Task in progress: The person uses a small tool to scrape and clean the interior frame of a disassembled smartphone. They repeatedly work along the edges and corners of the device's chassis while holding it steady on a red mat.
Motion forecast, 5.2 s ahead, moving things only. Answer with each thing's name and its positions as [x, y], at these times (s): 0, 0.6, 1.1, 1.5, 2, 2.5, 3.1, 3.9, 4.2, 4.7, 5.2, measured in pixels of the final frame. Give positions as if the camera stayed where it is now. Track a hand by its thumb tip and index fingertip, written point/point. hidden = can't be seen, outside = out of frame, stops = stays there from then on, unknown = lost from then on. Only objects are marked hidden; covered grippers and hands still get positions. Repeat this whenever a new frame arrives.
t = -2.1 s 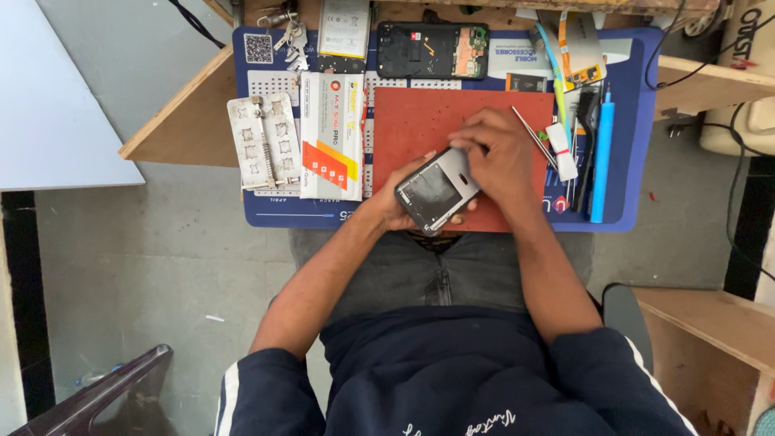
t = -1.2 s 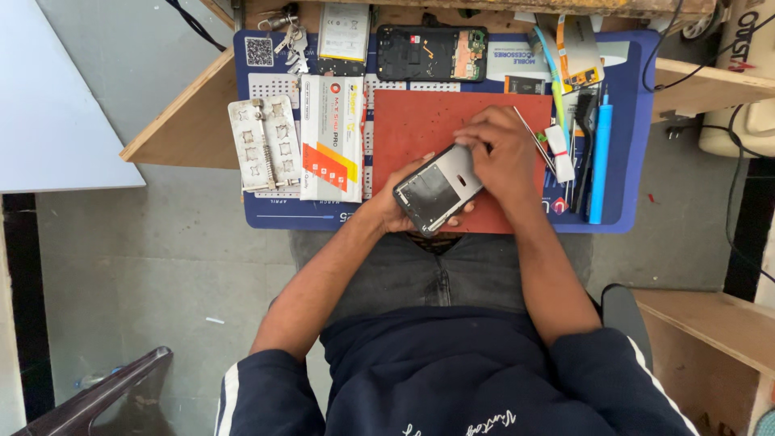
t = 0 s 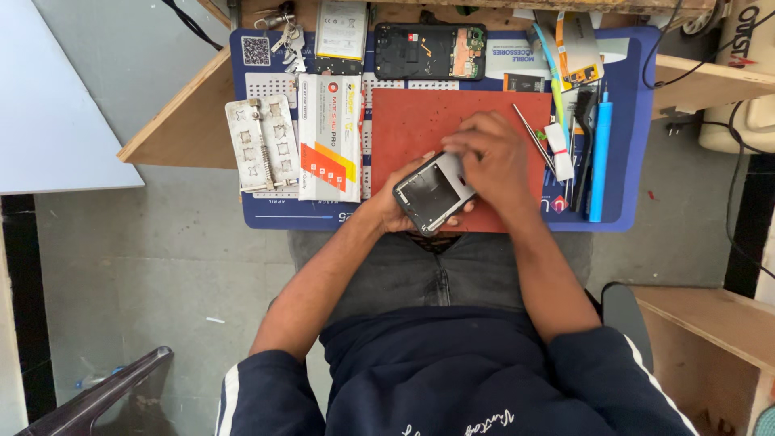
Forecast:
right hand: [463, 144]/[452, 136] [436, 164]/[434, 158] [478, 131]/[473, 125] [475, 132]/[469, 124] [484, 123]/[478, 117] [477, 128]/[474, 118] stops

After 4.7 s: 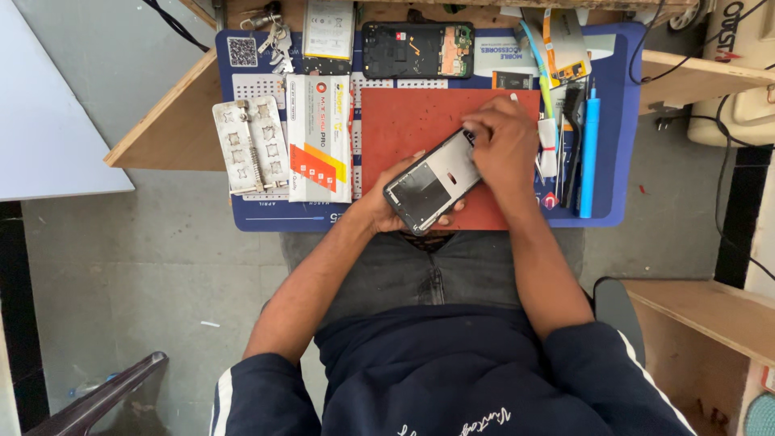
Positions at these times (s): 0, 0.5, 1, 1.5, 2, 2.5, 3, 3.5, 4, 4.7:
right hand: [474, 121]/[467, 115] [469, 125]/[465, 118] [467, 125]/[462, 119] [465, 128]/[462, 118] [473, 121]/[465, 115] [473, 120]/[467, 114] [469, 130]/[467, 119] [469, 123]/[473, 122] [487, 113]/[494, 117] [473, 128]/[469, 119]

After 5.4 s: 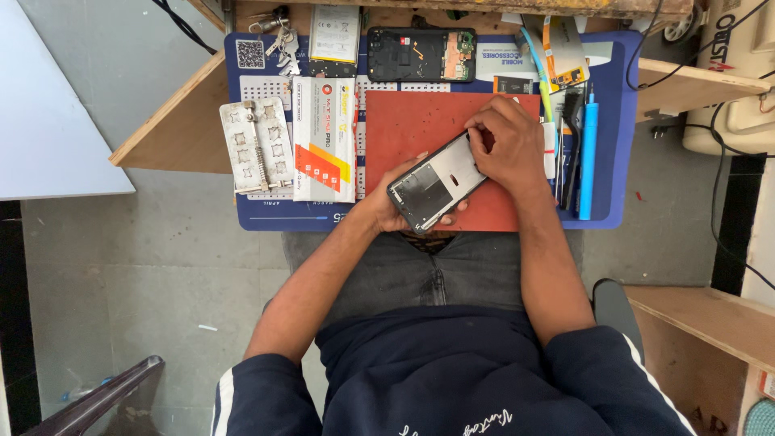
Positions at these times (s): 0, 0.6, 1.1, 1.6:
right hand: [472, 128]/[473, 126] [501, 135]/[504, 134] [472, 129]/[467, 117] [473, 128]/[476, 124]

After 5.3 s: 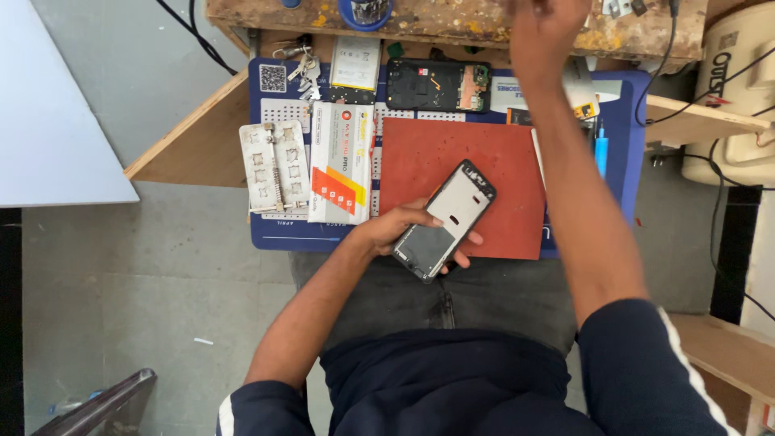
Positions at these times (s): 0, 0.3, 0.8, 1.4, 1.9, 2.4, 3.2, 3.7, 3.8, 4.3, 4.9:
small thin scraping blade: hidden [488, 156] [458, 172] [448, 187] [451, 186] [449, 184] [438, 194] [460, 172] stops
left hand: [437, 222]/[468, 203] [443, 210]/[472, 217] [430, 179]/[471, 207] [429, 184]/[469, 215] [429, 182]/[467, 211] [429, 181]/[466, 212] [427, 179]/[465, 218] stops
right hand: outside [486, 158]/[488, 149] [460, 178]/[460, 171] [445, 189]/[448, 182] [444, 188]/[447, 180] [446, 185]/[448, 181] [439, 194]/[443, 191] [455, 177]/[458, 173] [450, 181]/[455, 178] [456, 178]/[460, 173] [456, 176]/[457, 172]

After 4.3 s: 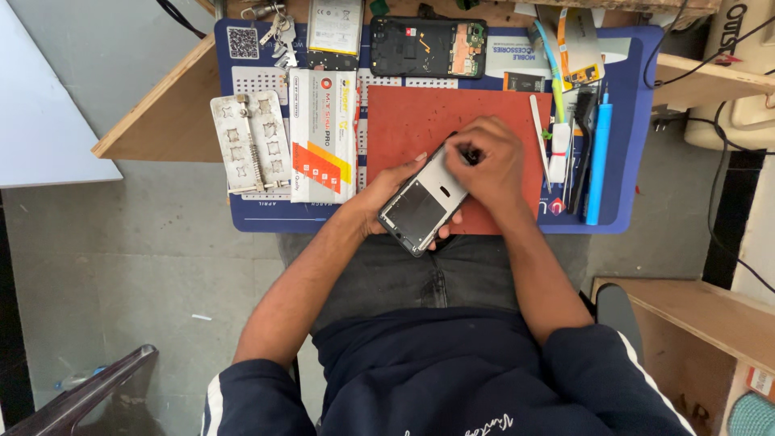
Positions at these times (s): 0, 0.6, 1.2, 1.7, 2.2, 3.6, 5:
right hand: [449, 149]/[454, 144] [450, 147]/[451, 142] [457, 142]/[458, 137] [453, 145]/[454, 140] [457, 137]/[459, 134] [453, 141]/[456, 137] [465, 144]/[466, 139]

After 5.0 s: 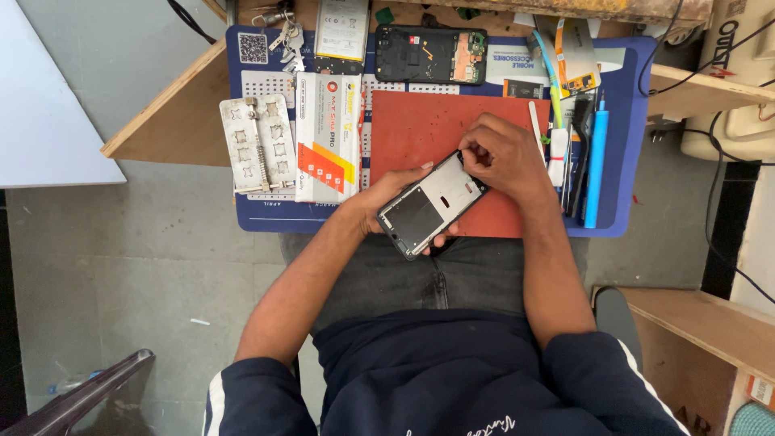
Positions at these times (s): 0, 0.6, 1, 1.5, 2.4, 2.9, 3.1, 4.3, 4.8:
smartphone chassis frame: [432, 203] [433, 205] [434, 202] [442, 202] [441, 161] [438, 168] [438, 170] [433, 175] [432, 174]
left hand: [428, 164]/[463, 201] [429, 163]/[464, 200] [429, 161]/[464, 199] [450, 184]/[454, 185] [428, 107]/[427, 106] [428, 118]/[425, 116] [423, 115]/[421, 115] [424, 121]/[413, 117] [420, 107]/[414, 109]
right hand: [466, 151]/[467, 146] [457, 151]/[457, 144] [465, 143]/[464, 138] [462, 143]/[462, 140] [470, 117]/[468, 124] [456, 124]/[459, 135] [456, 126]/[459, 134] [450, 131]/[454, 134] [451, 130]/[455, 133]

